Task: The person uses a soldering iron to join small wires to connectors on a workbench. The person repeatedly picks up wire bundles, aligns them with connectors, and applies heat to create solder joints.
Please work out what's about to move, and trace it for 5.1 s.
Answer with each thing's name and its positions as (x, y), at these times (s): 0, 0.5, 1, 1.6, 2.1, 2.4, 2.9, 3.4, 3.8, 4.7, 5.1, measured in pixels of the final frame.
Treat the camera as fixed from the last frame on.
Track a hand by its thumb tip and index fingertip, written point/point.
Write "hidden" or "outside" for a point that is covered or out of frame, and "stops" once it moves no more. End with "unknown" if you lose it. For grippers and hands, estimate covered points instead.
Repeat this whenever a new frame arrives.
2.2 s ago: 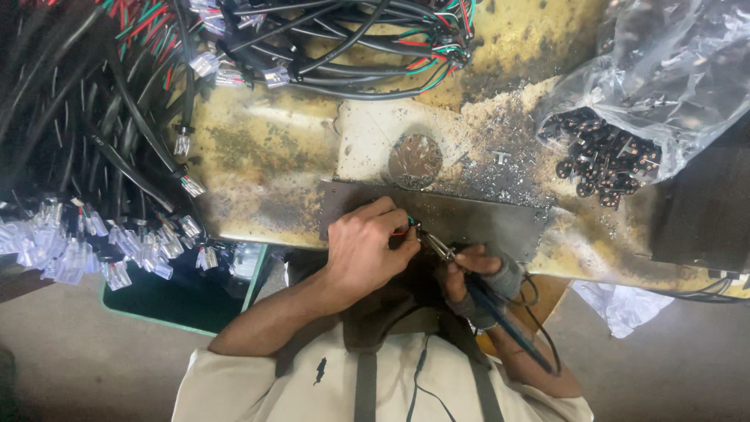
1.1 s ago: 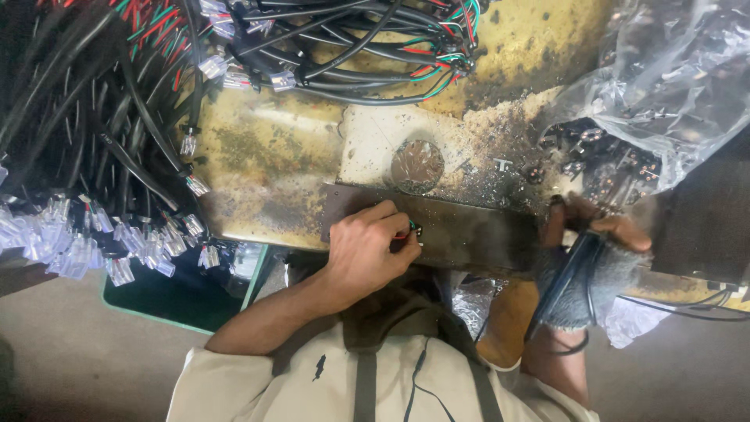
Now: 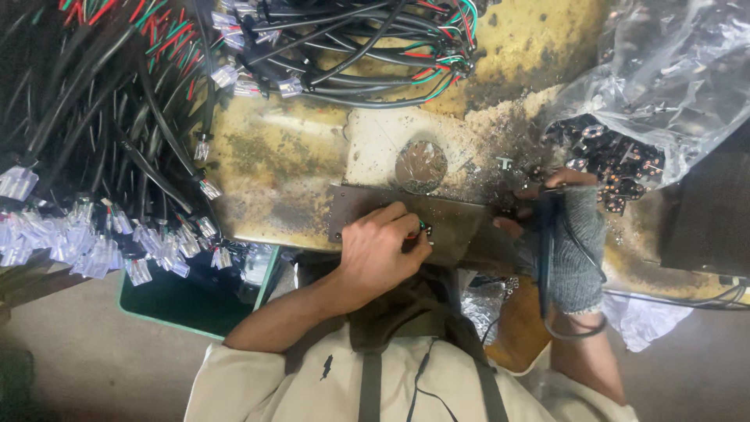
soldering iron with blue handle: (546, 229) (472, 248) (459, 241) (459, 247) (466, 249) (544, 244) (485, 255) (481, 251) (481, 249) (467, 255) (453, 263)
black cable with red and green wires and clear plug: (407, 243) (403, 242) (378, 246) hidden hidden hidden hidden hidden hidden hidden hidden
black cable with red and green wires and clear plug: (156, 111) (156, 111) (156, 111) (150, 110) (176, 133) (459, 243) (406, 253) (397, 244) (396, 237) (386, 228) (388, 214)
left hand: (424, 238)/(409, 238) (421, 237)/(408, 236) (400, 247)/(382, 215) (205, 158)/(163, 138) (193, 167)/(185, 152) (409, 275)/(412, 260) (420, 265)/(403, 269) (419, 234)/(418, 221) (413, 229)/(411, 226) (403, 211)/(397, 206) (403, 205)/(394, 204)
right hand: (500, 224)/(535, 191) (431, 234)/(457, 232) (421, 226)/(444, 223) (418, 227)/(456, 222) (436, 227)/(462, 221) (506, 210)/(543, 207) (435, 243)/(465, 228) (437, 234)/(448, 228) (439, 230)/(480, 218) (428, 235)/(443, 231) (420, 248)/(452, 229)

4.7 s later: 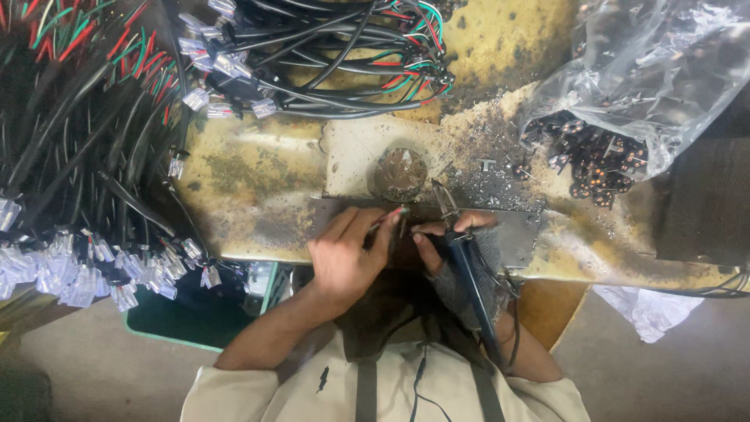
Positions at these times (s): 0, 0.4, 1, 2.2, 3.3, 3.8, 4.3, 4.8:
soldering iron with blue handle: (461, 258) (447, 267) (464, 311) (475, 319) (461, 296) (457, 286) (460, 261) (466, 258)
black cable with red and green wires and clear plug: (371, 238) (373, 223) (385, 257) (389, 256) (391, 254) (394, 254) (389, 253) (387, 253)
left hand: (392, 217)/(386, 213) (392, 212)/(382, 211) (406, 246)/(400, 241) (411, 245)/(398, 247) (412, 243)/(398, 245) (412, 243)/(400, 245) (408, 251)/(395, 238) (401, 240)/(399, 236)
right hand: (421, 240)/(434, 235) (413, 254)/(443, 233) (446, 278)/(460, 276) (477, 275)/(484, 273) (442, 278)/(446, 268) (443, 284)/(428, 272) (424, 241)/(444, 236) (424, 238)/(446, 230)

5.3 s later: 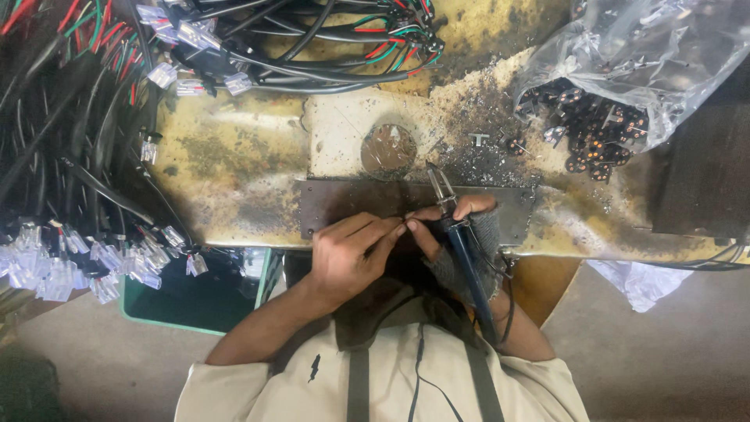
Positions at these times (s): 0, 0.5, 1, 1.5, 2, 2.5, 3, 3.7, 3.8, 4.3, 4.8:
soldering iron with blue handle: (461, 244) (457, 244) (443, 241) (448, 240) (447, 243) (464, 261) (466, 277) (467, 292) (472, 291) (466, 294) (479, 282)
black cable with red and green wires and clear plug: (375, 241) (365, 199) (379, 227) (379, 228) (383, 220) (379, 228) (382, 229) stops
left hand: (399, 228)/(393, 222) (379, 177)/(365, 183) (397, 210)/(389, 215) (405, 230)/(397, 226) (397, 222)/(396, 210) (394, 220)/(387, 217) (399, 221)/(393, 217) (400, 224)/(390, 221) stops
right hand: (414, 220)/(430, 215) (415, 225)/(453, 213) (402, 228)/(441, 216) (410, 229)/(443, 212) (408, 230)/(437, 212) (431, 239)/(446, 229) (449, 244)/(450, 246) (452, 257)/(464, 253) (442, 261)/(453, 258) (449, 253)/(456, 269) (454, 250)/(460, 255)

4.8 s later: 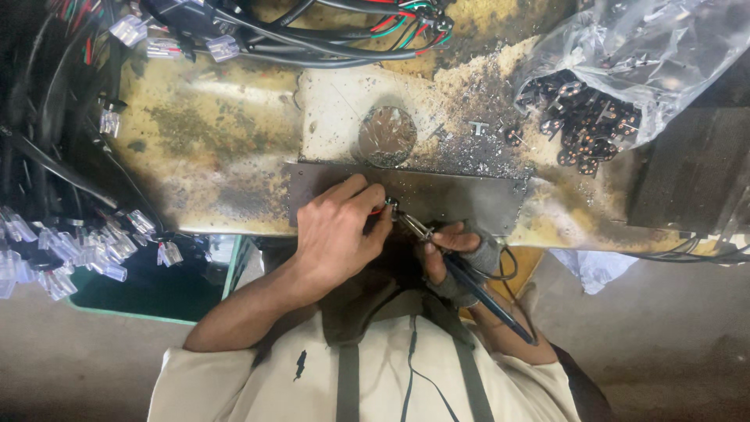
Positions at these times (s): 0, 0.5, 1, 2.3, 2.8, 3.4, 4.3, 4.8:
soldering iron with blue handle: (459, 270) (488, 237) (471, 227) (485, 183) (431, 215) (426, 212) stops
black cable with red and green wires and clear plug: (371, 220) (360, 218) (358, 213) (364, 207) (363, 207) (261, 65) (271, 55) (271, 55)
small round black connector: hidden hidden (446, 189) (459, 173) hidden hidden hidden hidden
left hand: (385, 211)/(374, 208) (379, 208)/(365, 210) (377, 205)/(362, 208) (384, 201)/(370, 202) (381, 201)/(368, 201) (311, 141)/(318, 97) (133, 154)/(103, 149) (102, 158)/(92, 169)
right hand: (436, 238)/(442, 242) (442, 217)/(456, 203) (438, 216)/(466, 206) (464, 176)/(484, 149) (396, 201)/(428, 190) (389, 191)/(416, 187) (383, 196)/(405, 190) (388, 192)/(422, 189)

